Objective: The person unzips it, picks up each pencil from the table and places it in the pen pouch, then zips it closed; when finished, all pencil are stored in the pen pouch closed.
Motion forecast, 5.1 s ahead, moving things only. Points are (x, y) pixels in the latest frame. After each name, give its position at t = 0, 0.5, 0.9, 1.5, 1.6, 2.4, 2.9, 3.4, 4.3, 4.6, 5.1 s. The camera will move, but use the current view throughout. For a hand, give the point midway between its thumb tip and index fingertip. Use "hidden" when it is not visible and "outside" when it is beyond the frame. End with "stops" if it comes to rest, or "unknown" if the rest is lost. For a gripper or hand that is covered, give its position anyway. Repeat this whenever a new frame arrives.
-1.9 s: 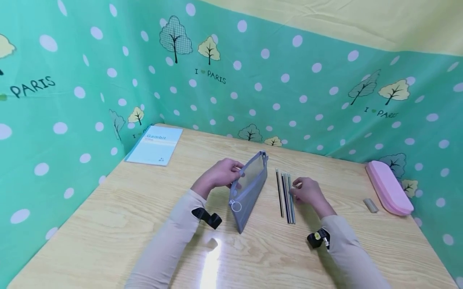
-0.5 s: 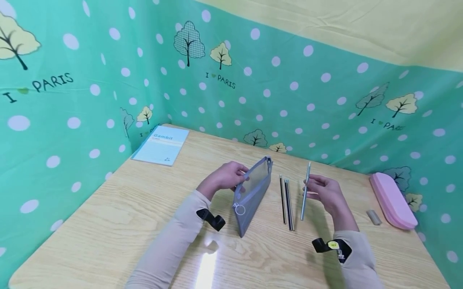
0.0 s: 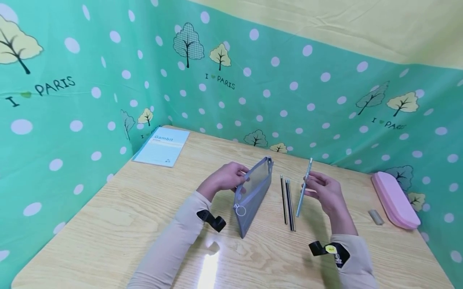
light blue pencil: (305, 188) (285, 180) (275, 173) (266, 170) (263, 170) (258, 172) (268, 173) (269, 176) hidden hidden hidden
right hand: (306, 177) (290, 167) (281, 161) (272, 158) (269, 159) (260, 162) (265, 169) (267, 170) (283, 161) (300, 163) (300, 178)

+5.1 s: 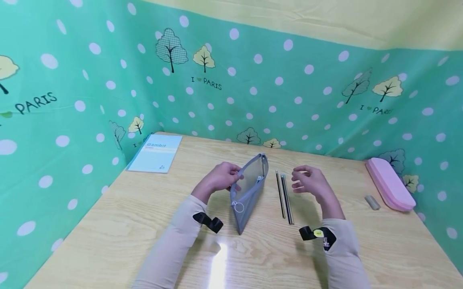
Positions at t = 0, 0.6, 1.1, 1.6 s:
yellow wooden pencil: (288, 198) (288, 198) (267, 205) (272, 205)
right hand: (292, 173) (285, 190) (283, 194) (286, 195)

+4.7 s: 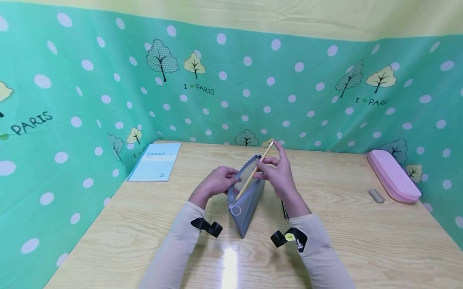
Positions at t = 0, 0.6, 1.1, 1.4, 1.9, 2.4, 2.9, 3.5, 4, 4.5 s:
dark blue pencil: (285, 203) (285, 203) (285, 203) (285, 203) (285, 203) (285, 203) (285, 203) (282, 202) (287, 204) (284, 191)
right hand: (264, 152) (258, 155) (255, 158) (256, 159) (263, 158) (276, 163) (281, 182) (282, 191) (285, 189) (287, 174)

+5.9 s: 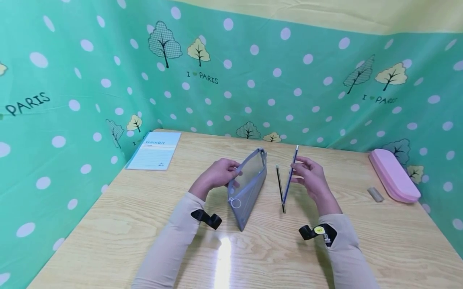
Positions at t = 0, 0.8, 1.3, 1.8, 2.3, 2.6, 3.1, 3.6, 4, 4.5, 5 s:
dark blue pencil: (290, 176) (287, 173) (279, 172) (266, 167) (259, 167) (258, 169) (258, 170) (261, 169) (262, 169) hidden hidden
right hand: (293, 161) (294, 156) (288, 153) (273, 148) (262, 148) (260, 149) (256, 152) (255, 155) (255, 156) (270, 151) (289, 159)

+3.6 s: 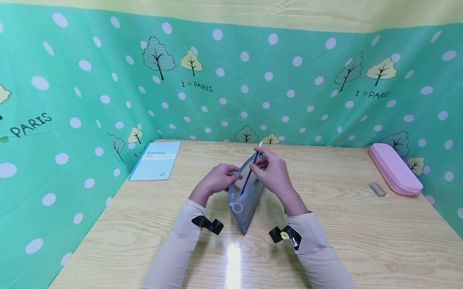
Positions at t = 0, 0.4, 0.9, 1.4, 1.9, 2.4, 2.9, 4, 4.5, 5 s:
black striped pencil: (280, 192) (280, 192) (280, 192) (280, 192) (280, 192) (280, 192) (279, 193) (292, 173) (288, 167) (278, 167)
right hand: (251, 157) (251, 158) (264, 152) (284, 159) (279, 175) (276, 178) (272, 183) (297, 155) (291, 151) (280, 153)

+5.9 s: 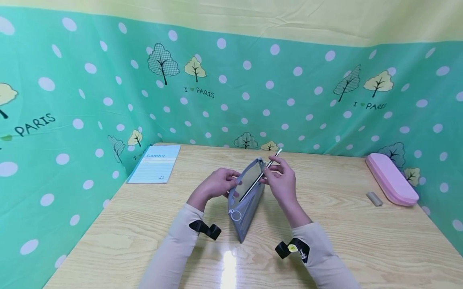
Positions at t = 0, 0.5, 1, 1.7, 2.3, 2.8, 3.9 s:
gray mesh pen pouch: (247, 201) (245, 202) (246, 204) (248, 204) (248, 204) (249, 201) (251, 182)
black striped pencil: (260, 177) (255, 177) (255, 177) (258, 181) (258, 183) (257, 191) hidden
right hand: (264, 163) (254, 168) (250, 172) (251, 178) (251, 180) (255, 177) (235, 209)

